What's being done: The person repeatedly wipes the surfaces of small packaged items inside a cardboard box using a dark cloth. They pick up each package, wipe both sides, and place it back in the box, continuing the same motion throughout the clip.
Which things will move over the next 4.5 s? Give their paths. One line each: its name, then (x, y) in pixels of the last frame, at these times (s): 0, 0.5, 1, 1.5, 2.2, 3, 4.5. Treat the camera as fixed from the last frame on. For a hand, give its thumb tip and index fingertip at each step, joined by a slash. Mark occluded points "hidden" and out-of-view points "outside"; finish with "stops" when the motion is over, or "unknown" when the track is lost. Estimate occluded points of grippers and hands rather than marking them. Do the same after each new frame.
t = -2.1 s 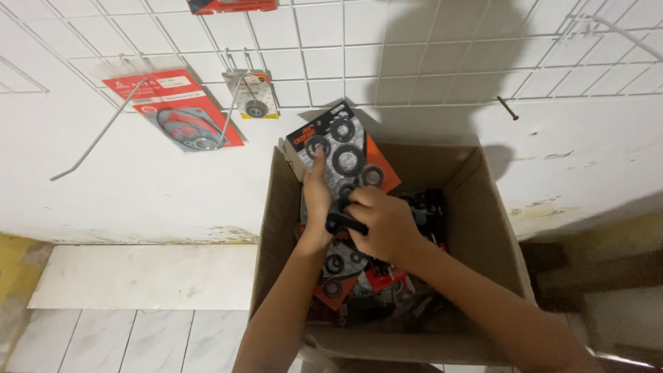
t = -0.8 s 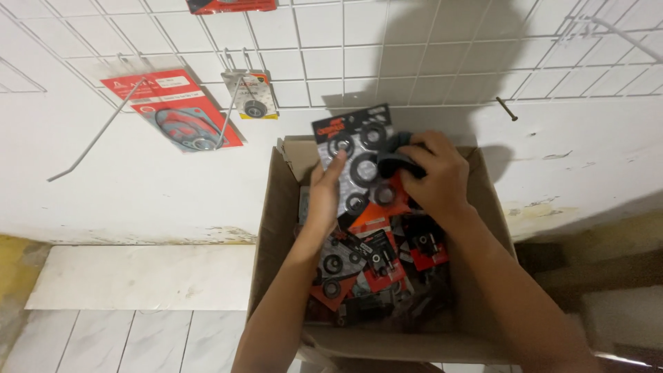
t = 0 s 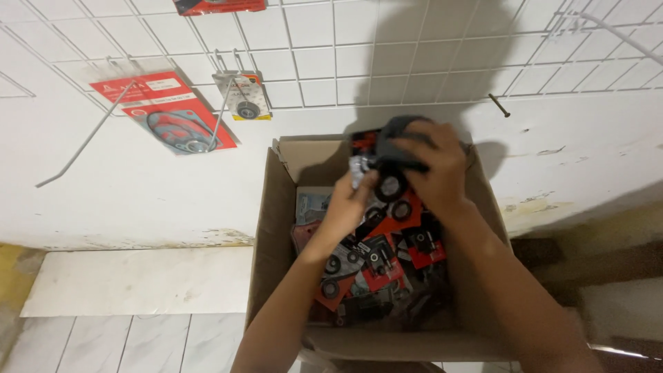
black and orange card of ring seals with white back: (385, 184) (393, 198) (379, 178) (357, 174) (383, 186) (396, 202) (379, 190)
dark grey cloth: (402, 147) (383, 165) (375, 168) (362, 157) (366, 170) (378, 164) (384, 157)
left hand: (369, 176)/(379, 167) (383, 193)/(383, 180) (371, 189)/(375, 173) (335, 148)/(352, 146) (357, 157)/(380, 157) (373, 174)/(378, 167) (351, 154)/(374, 159)
right hand: (397, 154)/(393, 142) (370, 174)/(365, 166) (378, 191)/(363, 166) (381, 178)/(368, 146) (365, 189)/(371, 158) (379, 177)/(382, 148) (387, 175)/(388, 156)

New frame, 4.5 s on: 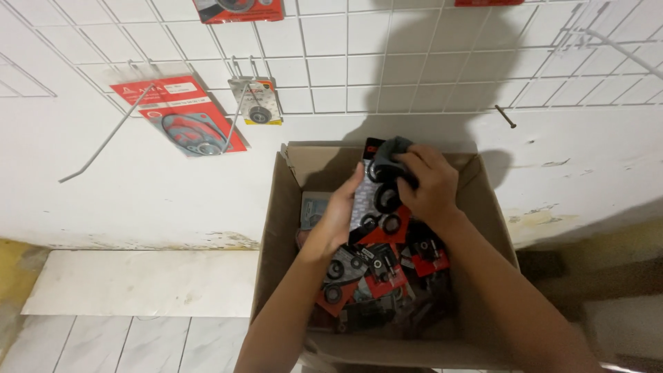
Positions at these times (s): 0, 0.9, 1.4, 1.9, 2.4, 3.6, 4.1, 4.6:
black and orange card of ring seals with white back: (385, 195) (381, 188) (379, 180) (368, 173) (371, 178) (369, 175) (370, 176) (366, 179)
dark grey cloth: (392, 163) (387, 176) (377, 195) (370, 205) (372, 197) (368, 207) (369, 203) (369, 184)
left hand: (359, 158)/(381, 164) (355, 155)/(371, 164) (344, 153)/(372, 165) (336, 138)/(339, 145) (332, 153)/(366, 162) (323, 157)/(357, 163) (325, 150)/(355, 163) (326, 156)/(360, 159)
right hand: (394, 181)/(395, 162) (390, 193)/(387, 176) (374, 214)/(370, 197) (370, 220)/(367, 194) (378, 215)/(371, 196) (365, 234)/(355, 211) (374, 229)/(363, 210) (374, 198)/(373, 184)

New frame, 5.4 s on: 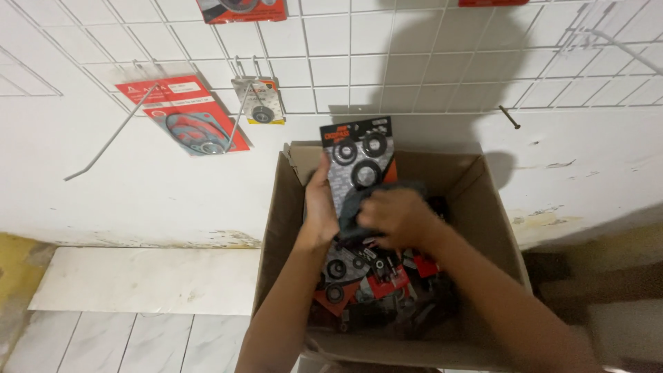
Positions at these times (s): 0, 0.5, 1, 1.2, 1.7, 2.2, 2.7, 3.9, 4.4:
black and orange card of ring seals with white back: (363, 174) (354, 169) (375, 183) (377, 182) (386, 189) (377, 178) (376, 168) (382, 186) (379, 185)
dark grey cloth: (368, 208) (375, 199) (385, 179) (371, 208) (389, 176) (432, 153) (410, 152) (349, 247) (352, 238)
left hand: (320, 156)/(349, 154) (312, 153)/(342, 145) (333, 158)/(357, 157) (339, 159)/(368, 166) (353, 164)/(383, 168) (345, 151)/(356, 147) (373, 161)/(351, 135) (359, 154)/(375, 157) (353, 156)/(364, 156)
right hand: (368, 235)/(358, 214) (377, 222)/(375, 198) (389, 194)/(391, 175) (367, 225)/(362, 208) (400, 192)/(395, 174) (431, 154)/(435, 136) (386, 175)/(405, 146) (351, 264)/(341, 254) (357, 249)/(352, 243)

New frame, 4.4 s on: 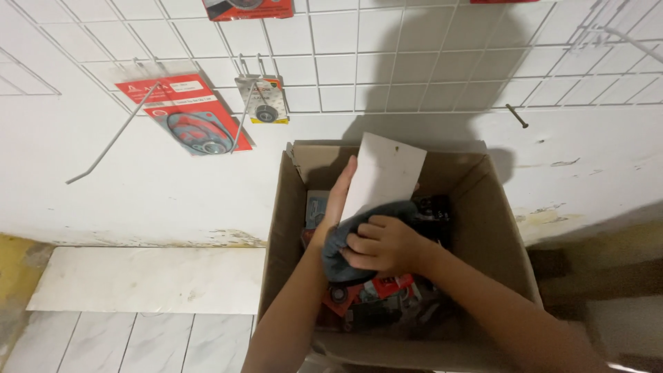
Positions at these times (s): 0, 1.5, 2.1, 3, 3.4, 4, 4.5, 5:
black and orange card of ring seals with white back: (381, 186) (339, 177) (386, 194) (389, 206) (385, 200) (399, 196) (398, 196) (395, 191)
dark grey cloth: (354, 240) (376, 193) (373, 209) (405, 167) (413, 160) (384, 196) (403, 178) (416, 164)
left hand: (356, 158)/(365, 158) (294, 171)/(327, 152) (360, 157)/(384, 168) (372, 171)/(397, 181) (371, 164)/(389, 173) (394, 213)/(400, 182) (401, 209)/(396, 182) (366, 154)/(397, 148)
right hand: (360, 252)/(355, 245) (372, 218)/(375, 198) (373, 226)/(365, 201) (400, 188)/(399, 168) (398, 178)/(405, 164) (384, 207)/(373, 183) (405, 201)/(406, 174) (410, 176)/(415, 167)

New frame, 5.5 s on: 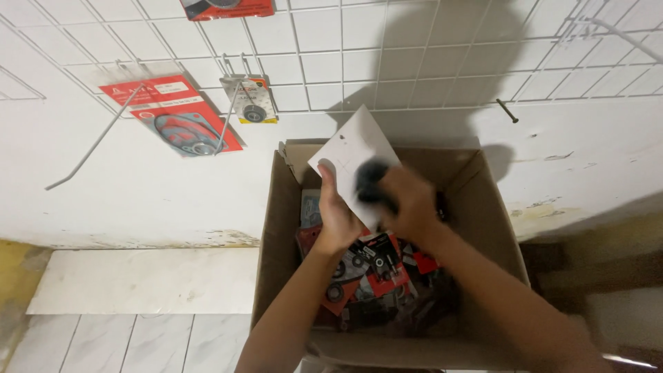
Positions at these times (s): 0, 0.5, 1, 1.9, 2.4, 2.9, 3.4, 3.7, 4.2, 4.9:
black and orange card of ring seals with white back: (360, 169) (348, 162) (345, 163) (376, 175) (375, 170) (388, 198) (389, 188) (357, 170) (356, 179) (345, 160)
dark grey cloth: (373, 183) (362, 212) (362, 204) (399, 164) (439, 144) (385, 158) (405, 145) (365, 180) (356, 191) (380, 178)
left hand: (314, 166)/(356, 161) (289, 168)/(323, 149) (290, 169)/(319, 147) (343, 165)/(373, 139) (353, 160)/(360, 160) (382, 183)/(388, 163) (377, 187)/(384, 163) (329, 157)/(352, 159) (329, 155)/(353, 172) (306, 151)/(349, 149)
right hand: (375, 204)/(380, 185) (362, 229)/(366, 207) (368, 225)/(370, 204) (368, 180)/(399, 137) (424, 136)/(443, 127) (391, 175)/(364, 164) (415, 163)/(385, 146) (375, 200)/(354, 192) (374, 225)/(346, 206) (380, 206)/(364, 193)

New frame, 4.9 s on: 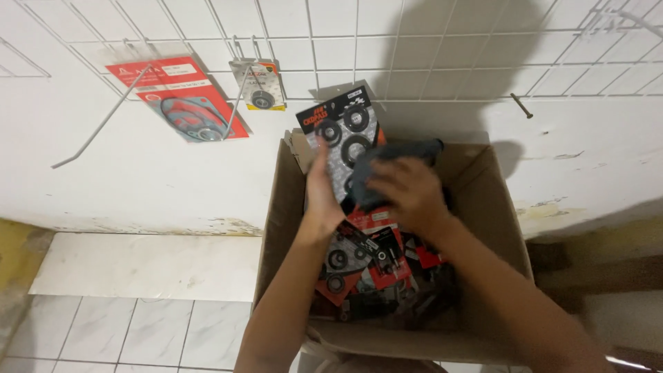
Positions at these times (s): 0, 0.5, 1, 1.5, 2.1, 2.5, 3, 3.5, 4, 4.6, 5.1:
black and orange card of ring seals with white back: (350, 150) (344, 145) (365, 155) (372, 167) (363, 157) (374, 166) (390, 186) (386, 175) (393, 184) (387, 180) (377, 175)
dark grey cloth: (385, 170) (362, 198) (383, 170) (403, 151) (382, 174) (386, 156) (390, 153) (413, 136) (404, 143) (408, 139) (398, 156)
left hand: (310, 140)/(354, 140) (306, 140)/(337, 134) (327, 143)/(371, 147) (332, 145)/(371, 146) (348, 143)/(352, 129) (343, 153)/(366, 143) (373, 144)/(376, 146) (366, 143)/(375, 141) (372, 151)/(381, 147) (364, 146)/(380, 145) (351, 140)/(366, 141)
right hand: (384, 198)/(369, 184) (367, 235)/(349, 211) (382, 204)/(368, 182) (406, 165)/(390, 160) (389, 189)/(383, 169) (402, 174)/(386, 145) (408, 169)/(383, 145) (427, 157)/(407, 132) (421, 165)/(399, 135) (423, 163)/(395, 134) (405, 166)/(381, 150)

